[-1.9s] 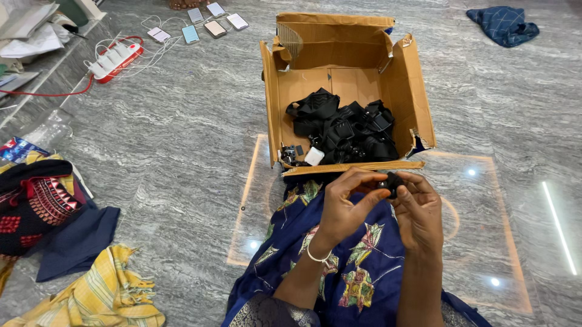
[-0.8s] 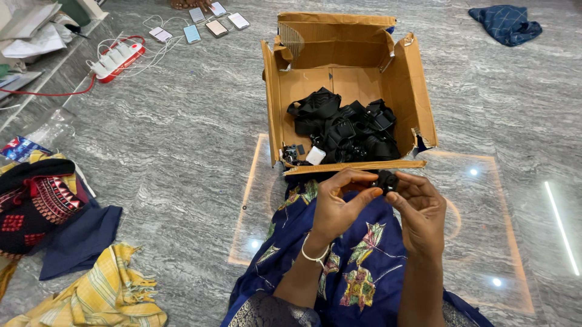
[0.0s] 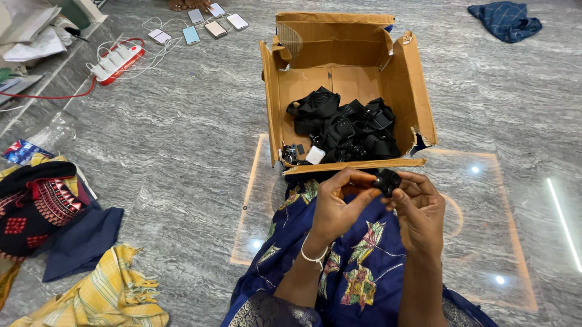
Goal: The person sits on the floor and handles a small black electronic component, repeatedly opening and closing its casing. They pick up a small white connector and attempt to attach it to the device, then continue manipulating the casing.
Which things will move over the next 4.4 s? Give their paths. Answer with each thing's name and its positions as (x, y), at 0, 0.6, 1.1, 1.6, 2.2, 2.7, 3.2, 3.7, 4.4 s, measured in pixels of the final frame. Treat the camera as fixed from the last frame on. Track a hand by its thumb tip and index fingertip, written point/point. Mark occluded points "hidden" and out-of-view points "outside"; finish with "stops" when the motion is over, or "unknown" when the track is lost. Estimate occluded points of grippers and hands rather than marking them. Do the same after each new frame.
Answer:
left hand: (378, 191)/(375, 178) (377, 191)/(375, 180) (375, 188)/(373, 178) (373, 188)/(369, 180) (377, 189)/(373, 181) (386, 192)/(379, 173) (383, 191)/(377, 172) (375, 187)/(372, 174) (375, 189)/(364, 163)

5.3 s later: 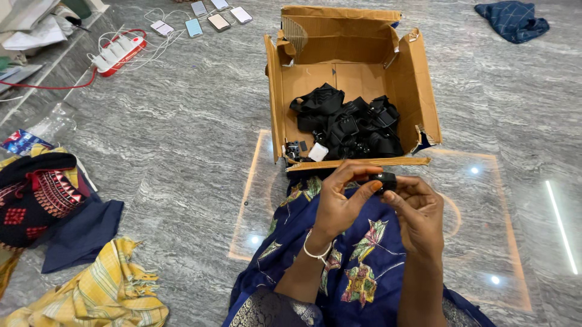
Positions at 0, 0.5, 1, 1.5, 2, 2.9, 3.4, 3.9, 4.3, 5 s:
left hand: (381, 185)/(379, 169) (388, 195)/(385, 171) (380, 188)/(381, 173) (389, 197)/(385, 171) (385, 198)/(377, 175) (387, 199)/(377, 171) (383, 198)/(374, 168) (375, 191)/(367, 163) (384, 200)/(375, 168) (384, 196)/(380, 174)
right hand: (389, 195)/(393, 179) (400, 188)/(401, 176) (402, 190)/(403, 177) (396, 193)/(399, 181) stops

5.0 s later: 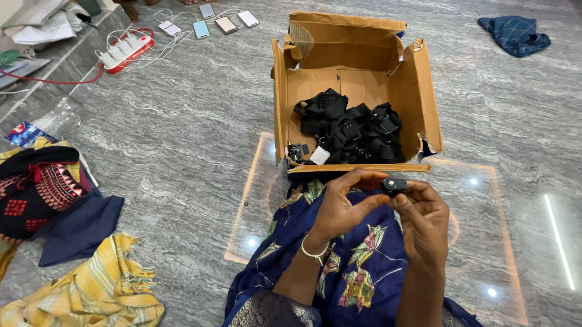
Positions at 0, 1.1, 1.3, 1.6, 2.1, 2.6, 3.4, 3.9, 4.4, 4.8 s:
left hand: (387, 199)/(385, 177) (374, 196)/(366, 164) (383, 204)/(377, 165) (377, 201)/(364, 160) (385, 203)/(377, 166) (383, 202)/(375, 164) (385, 207)/(378, 169) (384, 202)/(378, 167) (379, 200)/(370, 157) (383, 201)/(372, 161)

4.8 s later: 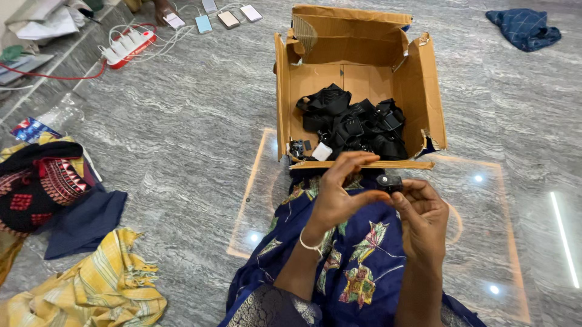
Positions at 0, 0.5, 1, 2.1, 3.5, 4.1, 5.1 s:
small black mount with silver screw: (389, 183) (394, 183) (413, 169) hidden hidden hidden hidden
black jointed mount with white band: (297, 148) (297, 148) hidden hidden hidden (338, 167) (353, 175)
left hand: (386, 199)/(376, 158) (364, 175)/(350, 145) (313, 148)/(306, 137) (330, 136)/(329, 127) (325, 144)/(323, 142) (334, 166)/(334, 151) (351, 179)/(351, 165)
right hand: (395, 195)/(400, 183) (401, 195)/(404, 183) (419, 179)/(427, 172) (349, 189)/(355, 173) (340, 183)/(346, 172) (336, 181)/(347, 166) (363, 183)/(363, 171)

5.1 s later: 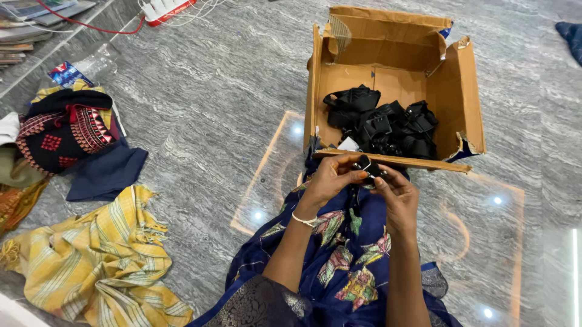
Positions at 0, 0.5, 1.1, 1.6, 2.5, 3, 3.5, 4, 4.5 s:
black jointed mount with white band: (367, 169) (371, 171) (371, 175) (370, 174) (374, 178) (378, 181) (381, 184) (385, 180) (380, 177)
left hand: (364, 173)/(366, 159) (360, 167)/(366, 159) (356, 157)/(363, 153) (360, 175)/(366, 152) (368, 183)/(365, 166) stops
right hand: (376, 179)/(378, 167) (382, 179)/(380, 167) (386, 175)/(373, 172) (377, 181)/(375, 171) (378, 180)/(374, 179) (387, 181)/(384, 184) (393, 184)/(381, 182) (393, 180)/(388, 182) (387, 181)/(383, 179)

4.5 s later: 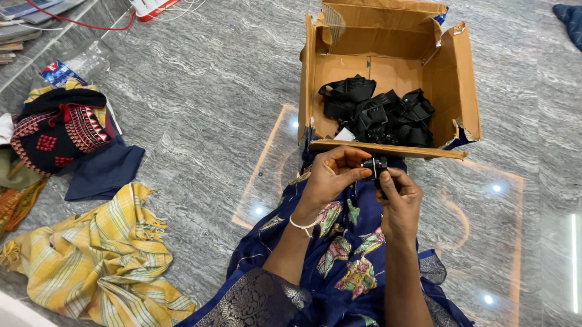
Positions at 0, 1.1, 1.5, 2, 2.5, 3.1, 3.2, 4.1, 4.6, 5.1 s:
black jointed mount with white band: (378, 170) (381, 173) (384, 171) (383, 173) (409, 174) (412, 174) (413, 176) (377, 170) (382, 172) (387, 182)
left hand: (367, 172)/(368, 157) (369, 175)/(371, 160) (371, 175)/(373, 157) (368, 173)/(370, 162) (394, 192)/(393, 167) (397, 190)/(397, 170) (396, 190)/(396, 170) (377, 178)/(374, 162) (374, 176)/(376, 163) (376, 179)/(378, 170)
right hand: (386, 174)/(381, 172) (383, 181)/(384, 173) (384, 179)/(388, 175) (386, 172)/(377, 168) (418, 178)/(410, 167) (422, 179)/(407, 159) (425, 179)/(408, 161) (384, 177)/(388, 167) (385, 177)/(387, 167) (394, 176)/(388, 173)

